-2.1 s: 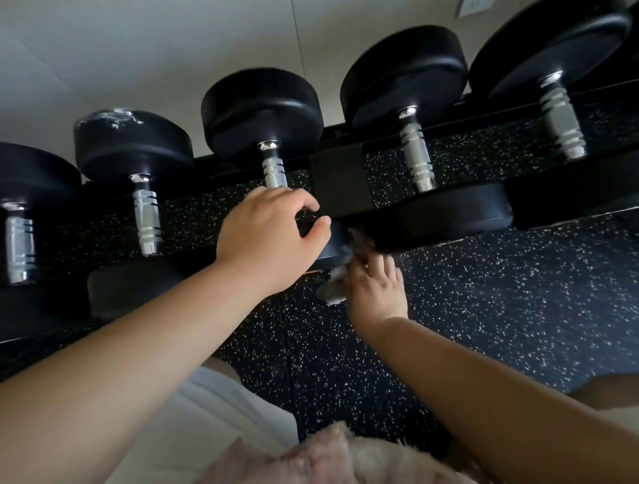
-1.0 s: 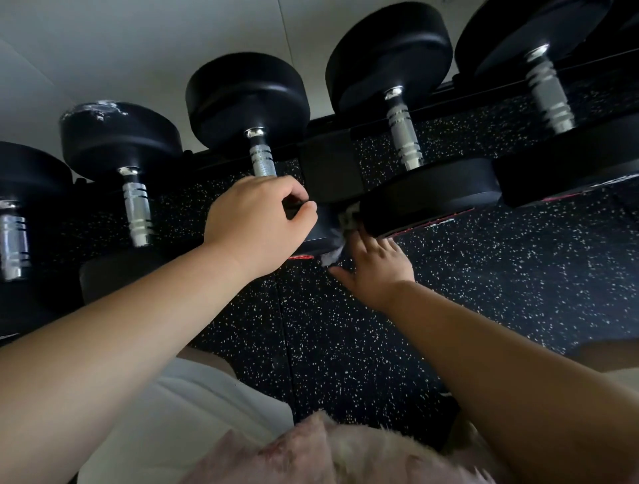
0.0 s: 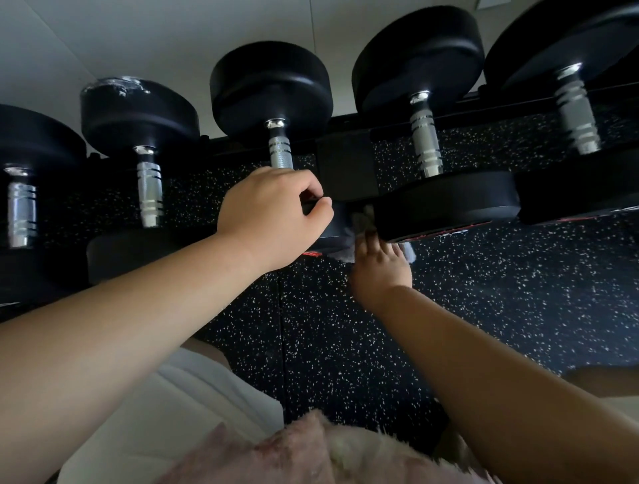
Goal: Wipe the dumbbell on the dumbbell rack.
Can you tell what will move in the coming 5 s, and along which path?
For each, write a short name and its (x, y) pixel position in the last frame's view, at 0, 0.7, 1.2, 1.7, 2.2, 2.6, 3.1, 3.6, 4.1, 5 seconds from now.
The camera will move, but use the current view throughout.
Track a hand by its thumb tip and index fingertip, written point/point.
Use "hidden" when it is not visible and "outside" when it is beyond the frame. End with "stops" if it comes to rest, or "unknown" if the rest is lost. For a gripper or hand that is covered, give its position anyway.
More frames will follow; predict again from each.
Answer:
gray cleaning cloth: (365, 237) (379, 240) (366, 226) (372, 242) (365, 246) (355, 228) (362, 229) (367, 228) (389, 243) (245, 226)
left hand: (325, 195)/(319, 198) (324, 193)/(318, 201) (325, 186)/(320, 201) (317, 182)/(318, 204) (312, 177)/(322, 195) (309, 180)/(322, 196) (317, 180)/(326, 198) (320, 171)/(320, 194) (315, 175)/(312, 197) (87, 210)/(107, 202)
right hand: (354, 266)/(362, 228) (354, 261)/(361, 235) (340, 291)/(335, 236) (349, 295)/(354, 248) (340, 295)/(342, 274) (350, 270)/(357, 229) (356, 265)/(359, 230) (343, 267)/(352, 242) (379, 275)/(393, 245) (270, 259)/(249, 192)

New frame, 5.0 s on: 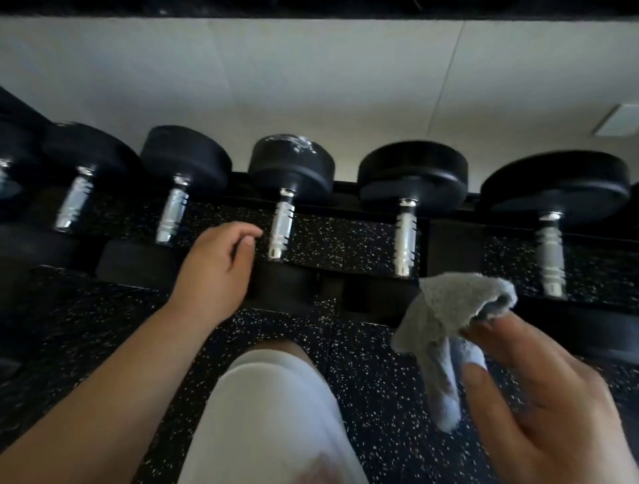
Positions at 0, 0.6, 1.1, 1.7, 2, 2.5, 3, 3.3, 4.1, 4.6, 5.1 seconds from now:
gray cleaning cloth: (447, 324) (253, 260) (231, 282) (214, 274) (235, 284) (204, 272) (223, 273) (236, 274) (276, 209) (267, 152) (258, 164)
left hand: (245, 238)/(257, 233) (149, 220)/(150, 214) (157, 211)/(150, 216) (156, 218)/(155, 221) (152, 217)/(155, 221) (149, 217)/(155, 222) (147, 217)/(153, 223) (146, 217)/(152, 224) (137, 219)/(145, 228) stops
right hand: (474, 364)/(455, 296) (226, 312)/(208, 269) (262, 308)/(236, 295) (231, 301)/(222, 285) (205, 270)/(203, 280) (233, 298)/(205, 281) (191, 302)/(211, 286) (264, 317)/(245, 274) (264, 243)/(266, 246) (265, 148)/(270, 122) (255, 173)/(242, 155)

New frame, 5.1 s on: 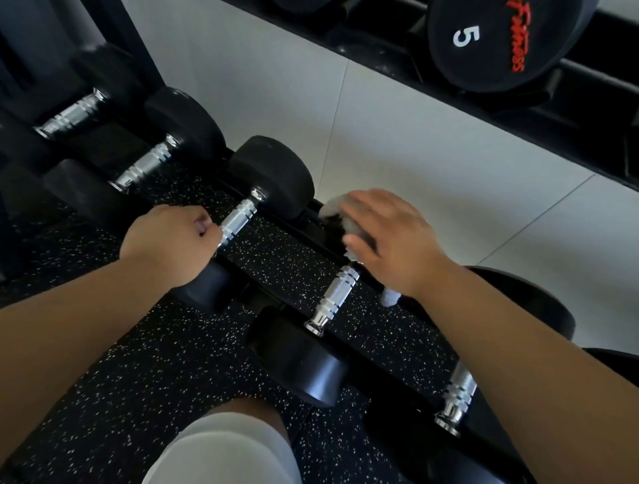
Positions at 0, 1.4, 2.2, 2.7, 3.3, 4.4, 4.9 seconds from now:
gray cleaning cloth: (354, 228) (350, 237) (361, 226) (363, 229) (368, 230) (257, 143) (248, 160)
left hand: (208, 222)/(209, 234) (209, 221)/(211, 232) (208, 224)/(206, 238) (211, 223)/(208, 236) (209, 221)/(209, 236) (215, 226)/(209, 242) (217, 237)/(205, 246)
right hand: (348, 237)/(341, 210) (339, 207)/(347, 189) (335, 239)/(338, 225) (357, 262)/(367, 203) (352, 224)/(382, 196) (254, 158)/(265, 133) (207, 135)/(233, 161)

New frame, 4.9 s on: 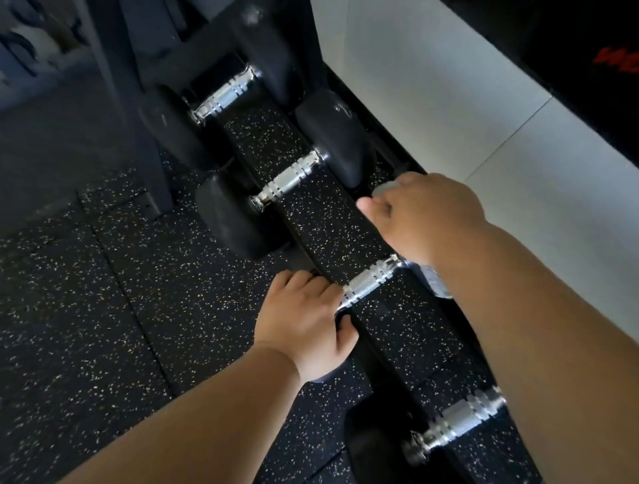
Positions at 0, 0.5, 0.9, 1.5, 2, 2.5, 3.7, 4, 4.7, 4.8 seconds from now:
gray cleaning cloth: (404, 228) (394, 216) (415, 210) (411, 186) (416, 192) (421, 193) (434, 200) (438, 223) (409, 201) (414, 205)
left hand: (345, 317)/(329, 313) (348, 326)/(336, 312) (349, 329)/(337, 308) (350, 338)/(337, 313) (345, 342)/(333, 325) (354, 338)/(349, 324) (303, 219)/(308, 208) (301, 219)/(310, 213) (304, 227)/(311, 216) (304, 228)/(310, 217)
right hand: (365, 195)/(382, 210) (352, 202)/(381, 205) (404, 209)/(410, 190) (400, 188)/(402, 188) (402, 189)/(410, 185) (422, 177)/(422, 192) (434, 185)/(444, 184) (451, 205)/(445, 212) (374, 183)/(393, 186) (381, 210)/(416, 189)

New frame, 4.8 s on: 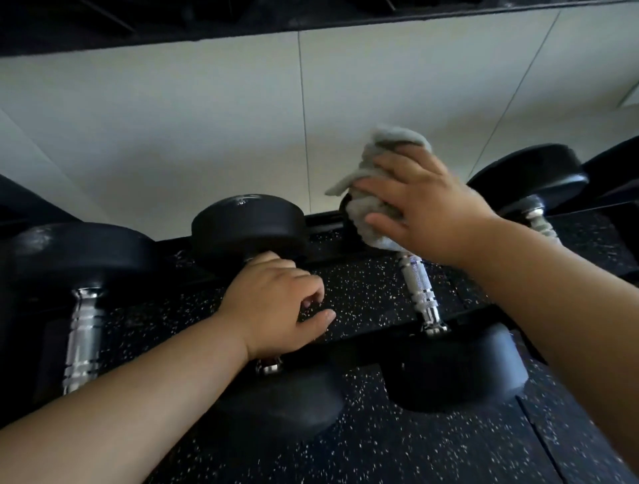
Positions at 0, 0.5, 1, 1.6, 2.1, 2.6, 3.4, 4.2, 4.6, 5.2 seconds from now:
gray cleaning cloth: (377, 185) (407, 188) (364, 359) (462, 352) (440, 347) (427, 349) (409, 357) (410, 273) (408, 271) (332, 368)
left hand: (335, 309)/(317, 302) (333, 303)/(315, 300) (328, 304)/(312, 300) (323, 303)/(311, 302) (326, 304)/(314, 303) (324, 301)/(312, 302) (318, 297)/(310, 302) (320, 298)/(312, 301) (318, 296)/(309, 301) (316, 294)/(305, 299)
right hand: (367, 214)/(358, 180) (406, 210)/(392, 206) (378, 415)/(360, 403) (421, 394)/(408, 343) (406, 391)/(452, 317) (442, 424)/(412, 352) (386, 385)/(395, 323) (408, 236)/(416, 254) (384, 248)/(390, 261) (309, 375)/(307, 350)

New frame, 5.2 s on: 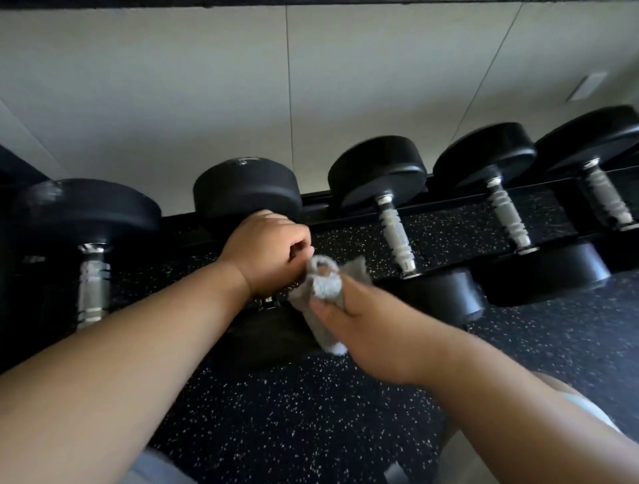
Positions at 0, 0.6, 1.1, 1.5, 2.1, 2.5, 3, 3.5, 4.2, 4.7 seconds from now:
gray cleaning cloth: (327, 297) (286, 320) (255, 335) (236, 368) (256, 346) (242, 350) (228, 342) (261, 335) (250, 334) (249, 265)
left hand: (309, 248)/(299, 255) (147, 332)/(150, 312) (137, 341)/(134, 323) (127, 339)/(128, 324) (127, 339)/(129, 323) (132, 342)/(130, 326) (130, 339)/(131, 324) (131, 339)/(132, 326) (128, 340)/(129, 329) (125, 341)/(127, 334)
right hand: (310, 300)/(305, 288) (268, 332)/(263, 323) (252, 368)/(245, 313) (257, 392)/(224, 362) (251, 399)/(233, 376) (235, 378)/(211, 356) (212, 374)/(230, 319) (260, 393)/(265, 301) (239, 269)/(247, 262) (218, 243)/(246, 253)

